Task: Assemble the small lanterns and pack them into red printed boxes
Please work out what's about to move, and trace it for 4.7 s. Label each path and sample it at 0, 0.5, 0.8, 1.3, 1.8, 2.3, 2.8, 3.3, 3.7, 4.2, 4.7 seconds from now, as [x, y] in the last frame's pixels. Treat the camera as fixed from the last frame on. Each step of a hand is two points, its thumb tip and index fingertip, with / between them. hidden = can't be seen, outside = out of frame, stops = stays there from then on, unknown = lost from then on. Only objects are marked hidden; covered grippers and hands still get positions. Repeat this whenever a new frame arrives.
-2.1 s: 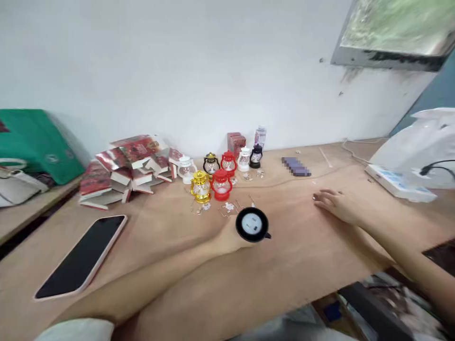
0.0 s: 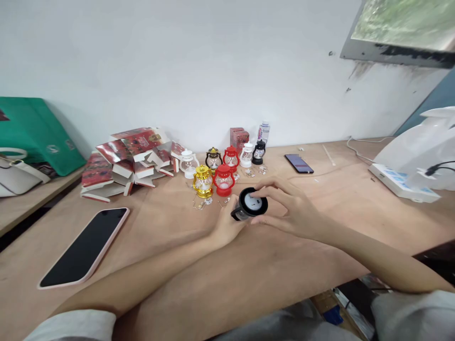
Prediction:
small black lantern: [250, 204] [251, 206] [253, 205] [241, 195] [243, 201] [246, 205] [247, 208] [246, 204] stops
left hand: [254, 217]/[245, 207] [251, 216]/[245, 206] [251, 217]/[246, 207] [253, 209]/[244, 203] [252, 212]/[246, 205] [247, 210]/[247, 205] [246, 211]/[248, 207] stops
right hand: [254, 222]/[252, 199] [255, 223]/[258, 205] [256, 218]/[258, 202] [261, 172]/[266, 175] [248, 190]/[249, 190] [260, 204]/[260, 208] [255, 205]/[259, 207] [254, 201]/[258, 203] [256, 202]/[254, 204] [256, 204]/[256, 206] [271, 185]/[278, 188]

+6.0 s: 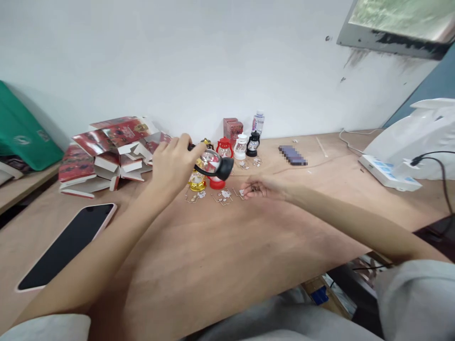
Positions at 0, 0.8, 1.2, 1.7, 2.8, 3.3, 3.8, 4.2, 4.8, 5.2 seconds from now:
small black lantern: [213, 164] [206, 159] [215, 170] [244, 158] [234, 167] stops
red printed box: [235, 130] [235, 130] [235, 130] [235, 130] [235, 130] [224, 128] [236, 130] [230, 185] [229, 203] [230, 208]
left hand: [192, 151]/[201, 151] [182, 147]/[190, 148] [193, 157]/[202, 157] [242, 199]/[254, 192] [255, 231]/[259, 221] [254, 232]/[258, 224] [246, 193]/[252, 163] [231, 195]/[228, 173] [232, 220]/[226, 191] [222, 216]/[232, 203]
right hand: [245, 186]/[243, 191] [243, 189]/[236, 191] [235, 172]/[235, 174] [239, 174]/[237, 159] [242, 136]/[243, 125] [223, 122]/[226, 111] [258, 137]/[254, 126] [259, 169]/[249, 174] [243, 213]/[240, 194] [244, 215]/[240, 197]

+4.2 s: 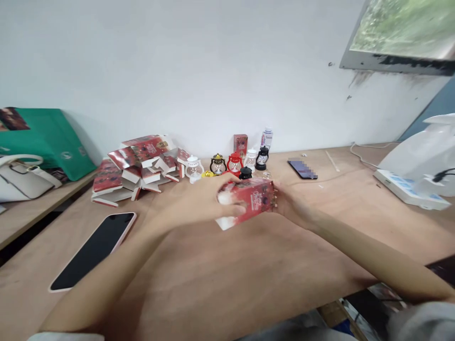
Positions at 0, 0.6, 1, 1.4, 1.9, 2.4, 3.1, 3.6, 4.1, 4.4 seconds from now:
red printed box: [250, 199] [244, 215] [244, 220] [246, 219] [246, 210] [248, 200] [252, 209] [254, 210] [258, 209] [253, 207]
left hand: [244, 208]/[241, 187] [245, 233]/[238, 203] [234, 228]/[244, 215] [239, 225]/[243, 217] [242, 222]/[239, 206] [248, 217]/[238, 194] [252, 220]/[250, 197] [248, 213]/[251, 200] [248, 211]/[254, 198] [238, 211]/[244, 195]
right hand: [270, 184]/[260, 187] [255, 225]/[251, 207] [256, 228]/[251, 210] [257, 225]/[250, 209] [268, 218]/[257, 206] [269, 213]/[260, 202] [264, 209]/[262, 212] [261, 213]/[260, 216] [265, 208]/[264, 212] [271, 199]/[272, 203]

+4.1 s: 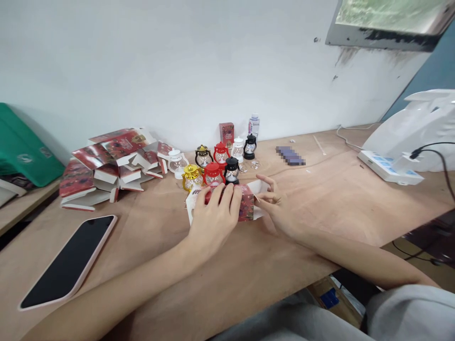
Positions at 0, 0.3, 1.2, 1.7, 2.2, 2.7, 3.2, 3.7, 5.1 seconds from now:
red printed box: [235, 204] [231, 201] [206, 172] [158, 160] [184, 162] [185, 127] [187, 135] [189, 130] [169, 170]
small gold lantern: hidden [250, 195] [262, 167] [259, 172] [252, 181] stops
left hand: [231, 204]/[237, 189] [222, 205]/[227, 187] [212, 187]/[192, 169] [153, 132]/[183, 150] unknown
right hand: [250, 199]/[249, 203] [256, 190]/[258, 193] [277, 152]/[277, 155] [264, 156]/[264, 159] [210, 181]/[187, 135] [203, 134]/[190, 111] [202, 143]/[192, 122] [201, 146]/[196, 119] [203, 166]/[186, 122]

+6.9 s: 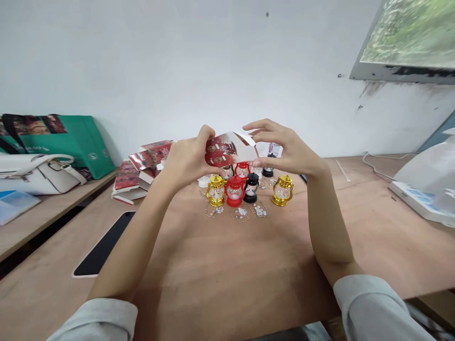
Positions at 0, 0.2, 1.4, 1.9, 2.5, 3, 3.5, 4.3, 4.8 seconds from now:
red printed box: [229, 150] [227, 151] [121, 221] stops
small gold lantern: [282, 190] [282, 190] [282, 190] [282, 190] [288, 186] [268, 210] [268, 212] [255, 226] [259, 223]
left hand: [227, 171]/[215, 141] [226, 166]/[216, 146] [121, 198]/[118, 203] unknown
right hand: [251, 170]/[247, 153] [242, 161]/[241, 143] [240, 152]/[240, 149] [286, 167]/[294, 152] [277, 194]/[283, 185] [257, 214]/[260, 204] [255, 221]/[259, 208] [253, 243]/[250, 221] [252, 245]/[250, 222]

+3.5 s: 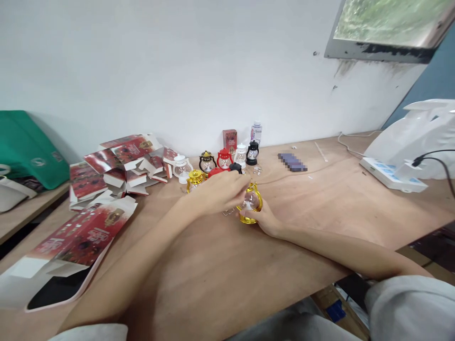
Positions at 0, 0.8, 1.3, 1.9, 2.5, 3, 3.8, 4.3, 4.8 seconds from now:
small gold lantern: [250, 205] [239, 219] [241, 217] [239, 216] [278, 172] [289, 168] [261, 193] [257, 196] [278, 174]
left hand: [244, 193]/[242, 195] [249, 191]/[250, 193] [246, 190]/[249, 197] [236, 181]/[241, 186] [238, 178]/[240, 176] [264, 192]/[270, 191] [253, 194]/[251, 190] [255, 197]/[256, 198] [261, 181]/[260, 181]
right hand: [239, 214]/[242, 199] [239, 237]/[234, 215] [238, 239]/[234, 216] [236, 233]/[236, 213] [266, 179]/[271, 175] [277, 170]/[283, 169] [264, 184]/[258, 184] [262, 186]/[255, 188] [282, 167]/[278, 170]

